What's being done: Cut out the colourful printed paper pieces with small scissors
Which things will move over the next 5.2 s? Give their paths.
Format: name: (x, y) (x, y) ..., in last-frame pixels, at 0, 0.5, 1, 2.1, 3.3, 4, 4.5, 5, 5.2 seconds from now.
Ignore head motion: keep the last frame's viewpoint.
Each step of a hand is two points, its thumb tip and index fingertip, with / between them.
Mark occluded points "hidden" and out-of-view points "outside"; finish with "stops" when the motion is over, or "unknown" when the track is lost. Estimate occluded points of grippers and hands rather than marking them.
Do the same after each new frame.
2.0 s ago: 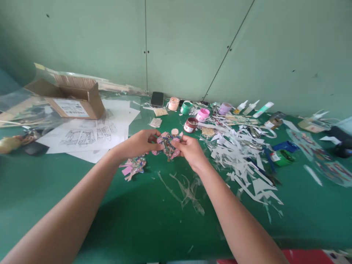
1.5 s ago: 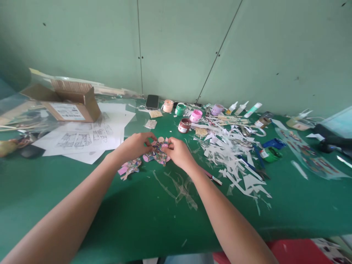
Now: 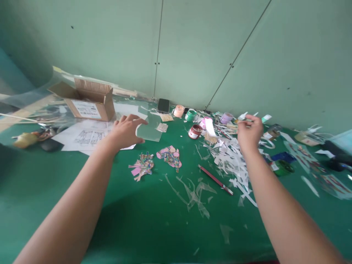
colourful paper cutout with spiky ribbons and pink patch: (142, 166) (142, 166) (142, 166) (142, 166) (142, 166) (142, 166) (142, 166) (143, 161) (176, 160)
colourful paper cutout with rounded pink ends: (170, 157) (170, 157) (175, 159) (176, 163) (172, 159) (175, 159) (168, 155) (169, 156) hidden
left hand: (142, 139)/(146, 125) (149, 139)/(155, 138) (164, 160)/(165, 151) (169, 161)/(174, 152) (162, 133)/(163, 135) (173, 160)/(173, 157) (159, 132)/(161, 127) (144, 157)/(141, 151) (177, 154)/(176, 140)
right hand: (238, 122)/(242, 116) (175, 152)/(176, 146) (183, 147)/(182, 144) (178, 159)/(174, 157) (190, 141)/(194, 151) (198, 139)/(200, 145) (178, 145)/(177, 148) (217, 178)/(216, 177) (220, 179)/(218, 177)

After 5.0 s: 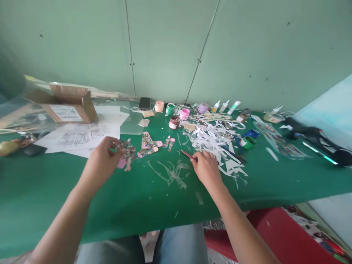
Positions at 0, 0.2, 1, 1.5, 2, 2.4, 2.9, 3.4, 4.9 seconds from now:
colourful paper cutout with spiky ribbons and pink patch: (125, 153) (156, 149) (154, 148) stops
dark red paint jar: (174, 122) (174, 122) (171, 109) (158, 131) (191, 118) (181, 118) stops
left hand: (125, 148)/(122, 144) (154, 143)/(153, 132) (159, 141)/(160, 140) (141, 125)/(143, 124) (163, 129)/(169, 126) (163, 129)/(162, 130) (159, 129)/(159, 127) (162, 127)/(166, 127) (150, 138)/(151, 137)
right hand: (194, 159)/(194, 159) (195, 160)/(195, 159) (170, 101)/(173, 103) (155, 133)/(156, 118) (185, 118)/(193, 109) (179, 119)/(179, 112) (175, 137)/(173, 134) (171, 123)/(173, 124) (173, 137)/(169, 138)

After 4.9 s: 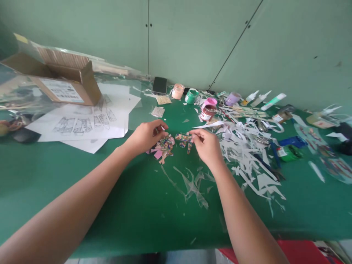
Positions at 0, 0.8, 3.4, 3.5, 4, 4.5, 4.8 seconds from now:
colourful paper cutout with spiky ribbons and pink patch: (163, 147) (167, 133) (125, 119) (127, 119) (142, 121) (138, 118) (137, 120)
metal plier-style cutter: hidden hidden hidden hidden hidden (265, 134) (284, 165)
left hand: (165, 133)/(165, 132) (161, 117)/(162, 121) (123, 106)/(126, 112) (124, 109)/(126, 109) (141, 105)/(140, 108) (140, 103)/(136, 108) (136, 104)/(133, 109)
right hand: (194, 135)/(188, 134) (183, 136)/(174, 128) (279, 156)/(274, 145) (280, 146)/(274, 135) (260, 133)/(260, 132) (252, 133)/(247, 145) (260, 169)/(261, 191)

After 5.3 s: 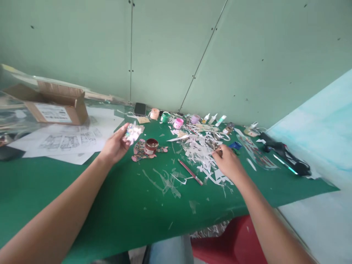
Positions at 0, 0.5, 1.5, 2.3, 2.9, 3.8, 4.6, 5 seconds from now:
colourful paper cutout with spiky ribbons and pink patch: (133, 133) (113, 186) (119, 190) (122, 191) (122, 192) (120, 192) hidden hidden
metal plier-style cutter: (218, 151) (148, 189) (144, 193) (143, 194) stops
left hand: (126, 126)/(129, 123) (106, 185)/(103, 180) (105, 188)/(111, 182) (106, 190)/(112, 183) (105, 191)/(113, 185) (104, 192)/(111, 186) (127, 194)/(133, 190) (134, 194)/(135, 193)
right hand: (214, 151)/(215, 153) (152, 192)/(150, 193) (146, 198)/(146, 195) (142, 199)/(144, 197) (137, 200)/(146, 198) (138, 198)/(144, 196) (136, 197)/(141, 193) (136, 197)/(140, 192)

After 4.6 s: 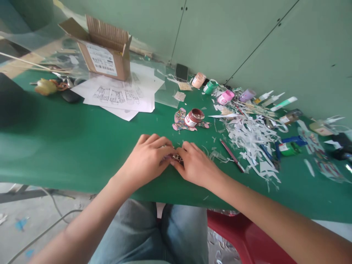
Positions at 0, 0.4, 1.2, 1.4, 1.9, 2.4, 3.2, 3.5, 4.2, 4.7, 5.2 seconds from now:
colourful paper cutout with spiky ribbons and pink patch: hidden hidden hidden hidden hidden hidden (172, 148) (164, 145) (164, 141) (170, 164) (195, 180)
metal plier-style cutter: (177, 158) (177, 159) (177, 161) (178, 161) (178, 160) (180, 160) (185, 159) (184, 158) (194, 150) (207, 146) (229, 162)
left hand: (168, 154)/(173, 153) (173, 156)/(173, 156) (172, 154)/(173, 158) (172, 155)/(173, 158) (173, 155)/(172, 157) (183, 158)/(182, 162) (184, 160)/(185, 159) (164, 146)/(173, 138) (164, 143)/(162, 127) (183, 146)/(175, 144) (214, 176)/(200, 166)
right hand: (173, 160)/(177, 157) (174, 160)/(177, 157) (173, 162)/(175, 157) (173, 162)/(175, 157) (173, 162)/(176, 157) (174, 163)/(170, 139) (189, 146)/(188, 130) (183, 158)/(182, 155) (193, 152)/(191, 152) (193, 151)/(190, 151) (213, 165)/(202, 175)

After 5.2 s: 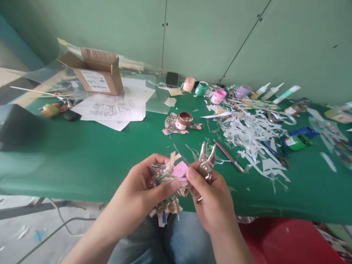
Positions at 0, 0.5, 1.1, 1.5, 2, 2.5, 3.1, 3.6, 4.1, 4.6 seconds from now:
colourful paper cutout with spiky ribbons and pink patch: (169, 185) (169, 160) (155, 152) (165, 151) (173, 152) (175, 154) (176, 155) (169, 154) (163, 156) (163, 160)
metal plier-style cutter: (206, 164) (202, 163) (190, 160) (189, 165) (190, 165) (194, 164) (196, 167) (198, 167) (196, 175) (195, 181)
left hand: (183, 180)/(176, 171) (162, 157)/(157, 146) (163, 155)/(164, 172) (167, 157)/(166, 170) (171, 157)/(162, 168) (170, 159)/(163, 171) (171, 161)/(162, 175) (168, 160)/(164, 175) (168, 161)/(159, 181) (166, 168)/(160, 191)
right hand: (187, 169)/(182, 179) (184, 168)/(184, 181) (185, 164)/(186, 172) (188, 167)/(189, 170) (189, 167)/(187, 166) (193, 166)/(191, 166) (194, 168)/(191, 166) (195, 168)/(191, 166) (191, 183)/(188, 174) (187, 185)/(201, 198)

